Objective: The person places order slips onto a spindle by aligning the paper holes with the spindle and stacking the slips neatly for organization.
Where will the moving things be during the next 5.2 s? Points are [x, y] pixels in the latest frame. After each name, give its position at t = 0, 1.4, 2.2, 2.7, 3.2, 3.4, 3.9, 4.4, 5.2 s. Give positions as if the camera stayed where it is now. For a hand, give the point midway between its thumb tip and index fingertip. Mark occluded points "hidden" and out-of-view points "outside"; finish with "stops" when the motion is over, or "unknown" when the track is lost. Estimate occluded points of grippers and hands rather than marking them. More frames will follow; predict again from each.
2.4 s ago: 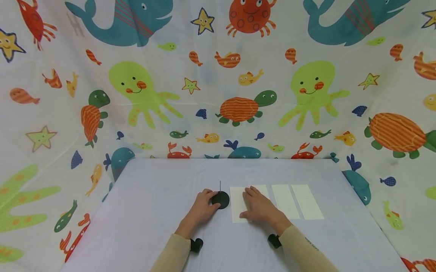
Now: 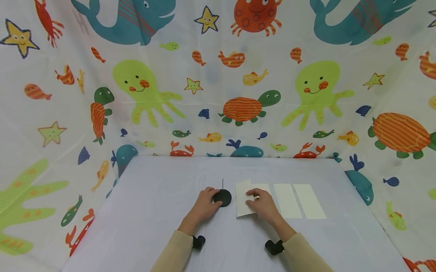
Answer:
cream lined order slip: [245, 199] [242, 190] [234, 190] [233, 193] [233, 193] [232, 194] [231, 194] [231, 194] [230, 199]
left hand: [217, 197] [212, 196] [215, 178] [217, 176] [217, 177] [217, 176] [218, 177] [218, 177] [217, 184]
right hand: [243, 200] [242, 190] [234, 190] [232, 192] [234, 192] [233, 192] [232, 194] [232, 196] [231, 201]

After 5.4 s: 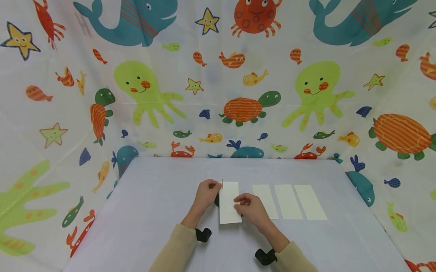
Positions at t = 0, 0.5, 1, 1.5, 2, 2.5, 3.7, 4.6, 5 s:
cream lined order slip: [230, 202] [229, 206] [229, 210] stops
left hand: [217, 186] [217, 191] [217, 194] [216, 196] [219, 198] [220, 200] unknown
right hand: [231, 205] [231, 211] [232, 216] [232, 218] [232, 218] [234, 219] [255, 209] [264, 202] [263, 203]

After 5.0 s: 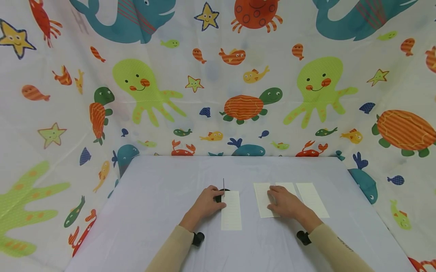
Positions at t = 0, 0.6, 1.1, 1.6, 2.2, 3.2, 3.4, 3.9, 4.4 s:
cream lined order slip: [263, 199] [263, 199] [264, 203] [261, 204] [261, 206] [255, 205] [253, 204] [245, 198] [243, 194]
left hand: [221, 199] [221, 200] [221, 199] [221, 200] [221, 199] [221, 199] [221, 199] [220, 197] [215, 189]
right hand: [265, 201] [265, 202] [265, 203] [264, 203] [263, 203] [257, 203] [254, 202] [248, 198] [245, 195]

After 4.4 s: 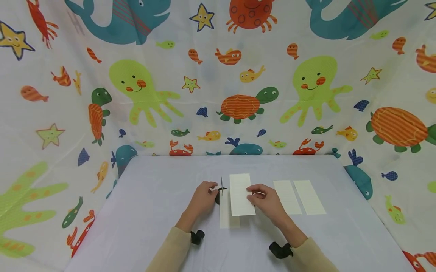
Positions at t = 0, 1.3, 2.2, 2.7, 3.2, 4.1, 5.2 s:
cream lined order slip: [242, 194] [231, 190] [231, 191] [230, 193] [231, 194] [230, 204] [230, 210]
left hand: [214, 189] [217, 174] [217, 175] [217, 177] [217, 178] [216, 188] [217, 195]
right hand: [244, 194] [233, 191] [232, 192] [232, 195] [233, 196] [232, 206] [232, 214]

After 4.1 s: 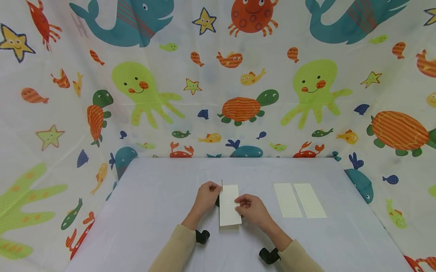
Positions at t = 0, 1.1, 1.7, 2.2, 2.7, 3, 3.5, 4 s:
left hand: [216, 189] [217, 196] [216, 196] [219, 200] stops
right hand: [231, 207] [232, 215] [233, 216] [233, 215] [235, 218] [241, 219] [253, 220] [265, 214]

